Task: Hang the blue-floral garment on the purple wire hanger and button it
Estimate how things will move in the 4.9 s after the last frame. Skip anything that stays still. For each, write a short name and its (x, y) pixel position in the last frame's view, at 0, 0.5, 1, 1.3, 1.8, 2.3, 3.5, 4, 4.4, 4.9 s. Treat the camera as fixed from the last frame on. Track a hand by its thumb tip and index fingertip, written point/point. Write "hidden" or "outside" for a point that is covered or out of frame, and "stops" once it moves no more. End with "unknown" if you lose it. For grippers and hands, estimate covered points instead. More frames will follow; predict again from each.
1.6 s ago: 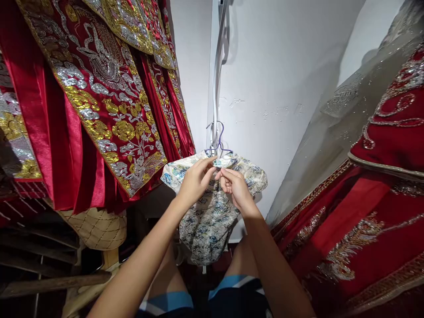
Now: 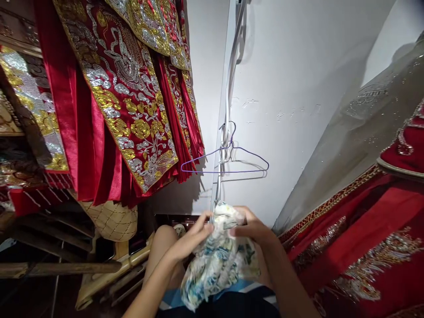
blue-floral garment: (220, 256) (214, 226) (222, 215) (233, 214) (236, 212) (232, 213) hidden hidden hidden (209, 207)
purple wire hanger: (225, 159) (225, 159) (241, 163) (238, 159) (239, 156) (236, 158) hidden hidden hidden (224, 160)
left hand: (214, 228)/(218, 224) (185, 217)/(186, 222) (200, 164)/(208, 159) (200, 163)/(207, 160) (201, 157)/(204, 155) (200, 161)/(196, 162) unknown
right hand: (230, 225)/(227, 219) (238, 180)/(236, 182) (251, 186)/(248, 187) (275, 180)/(282, 164) (279, 170)/(272, 172) (291, 172)/(280, 174) (269, 218)/(252, 222) (255, 226)/(242, 233) (236, 224)/(231, 229) (222, 216)/(220, 226)

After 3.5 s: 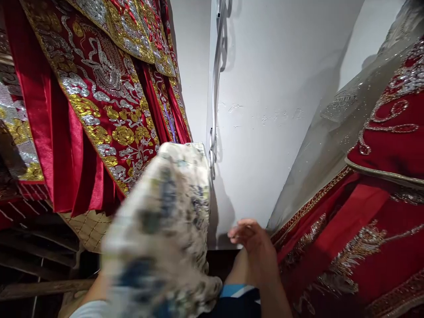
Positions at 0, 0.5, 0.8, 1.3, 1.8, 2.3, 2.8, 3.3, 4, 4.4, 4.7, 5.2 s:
blue-floral garment: hidden hidden hidden (197, 212) (200, 211) (206, 210) (203, 207) (202, 205) (212, 254) (212, 246) (212, 236) (206, 224)
right hand: (253, 220)/(238, 225) (242, 229)/(230, 237) (223, 228)/(220, 233) (210, 221)/(209, 231) (205, 229)/(207, 240) (207, 168)/(210, 174) (207, 167)/(209, 172) (207, 204)/(210, 210) (210, 231)/(211, 228) (216, 218)/(226, 219) (219, 194)/(220, 193) (227, 181)/(233, 187)

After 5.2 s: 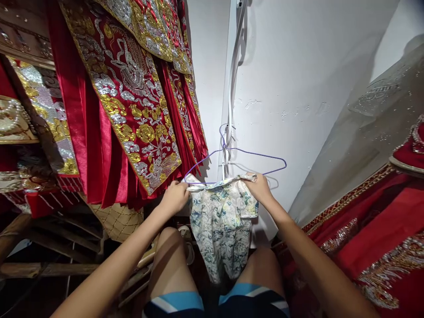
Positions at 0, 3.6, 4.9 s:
blue-floral garment: (222, 221) (232, 207) (226, 207)
purple wire hanger: (232, 163) (243, 150) (229, 151)
left hand: (188, 191)/(187, 195) (188, 195)/(201, 194) (221, 227)/(224, 227)
right hand: (243, 179)/(249, 185) (295, 165)/(287, 169) (221, 225)/(218, 233)

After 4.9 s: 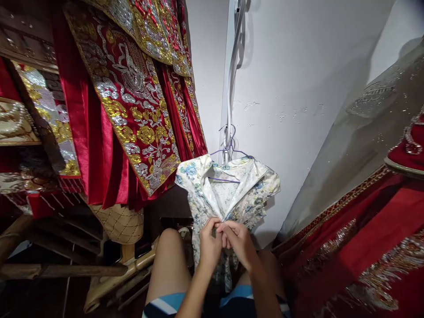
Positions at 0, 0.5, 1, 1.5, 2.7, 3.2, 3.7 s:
blue-floral garment: (225, 208) (224, 206) (220, 208) (221, 206) (236, 214) (230, 257) (218, 227)
left hand: (220, 228)/(223, 227) (226, 223)/(226, 228) (225, 162)/(227, 165) (217, 158)/(217, 160) (203, 203)/(203, 206) (230, 214)/(232, 212) (191, 213)/(190, 217)
right hand: (220, 226)/(217, 233) (233, 156)/(231, 160) (227, 166)/(226, 174) (223, 181)/(220, 187) (248, 227)/(249, 241) (230, 237)/(228, 235) (236, 179)/(233, 173)

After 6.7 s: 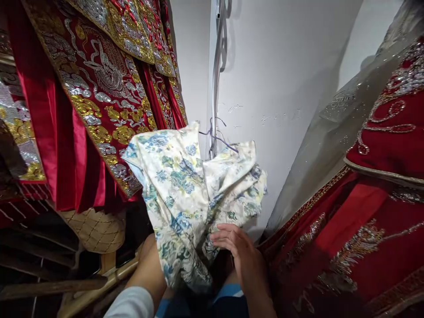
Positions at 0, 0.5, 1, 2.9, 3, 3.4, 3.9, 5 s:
blue-floral garment: hidden (198, 217) (204, 207) (200, 202) (200, 202) (222, 206) (220, 239) (204, 227)
right hand: (232, 232)/(217, 230) (218, 227)/(217, 235) (211, 226)/(211, 240) (210, 192)/(212, 200) (209, 200)/(210, 208) (226, 224)/(227, 235) unknown

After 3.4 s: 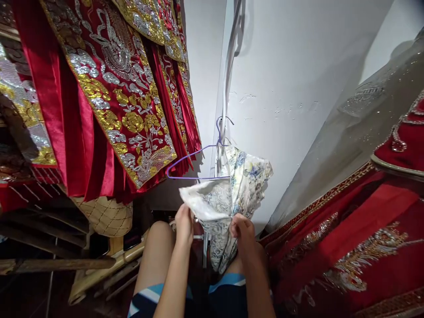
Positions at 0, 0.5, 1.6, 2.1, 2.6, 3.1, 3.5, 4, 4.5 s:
blue-floral garment: (229, 199) (227, 232) (209, 218) (207, 212) (225, 210) (223, 208) (227, 198) (230, 195) (220, 205)
purple wire hanger: (213, 162) (213, 162) (213, 162) (228, 160) (225, 153) (223, 150) (223, 142) (216, 148) (205, 153)
left hand: (189, 201)/(191, 201) (222, 206)/(224, 211) (177, 199)/(172, 205) (190, 163)/(196, 155) (186, 151)/(184, 154) (185, 155)/(186, 156) (190, 155)/(188, 157) (193, 162)/(193, 167) (186, 152)/(183, 162)

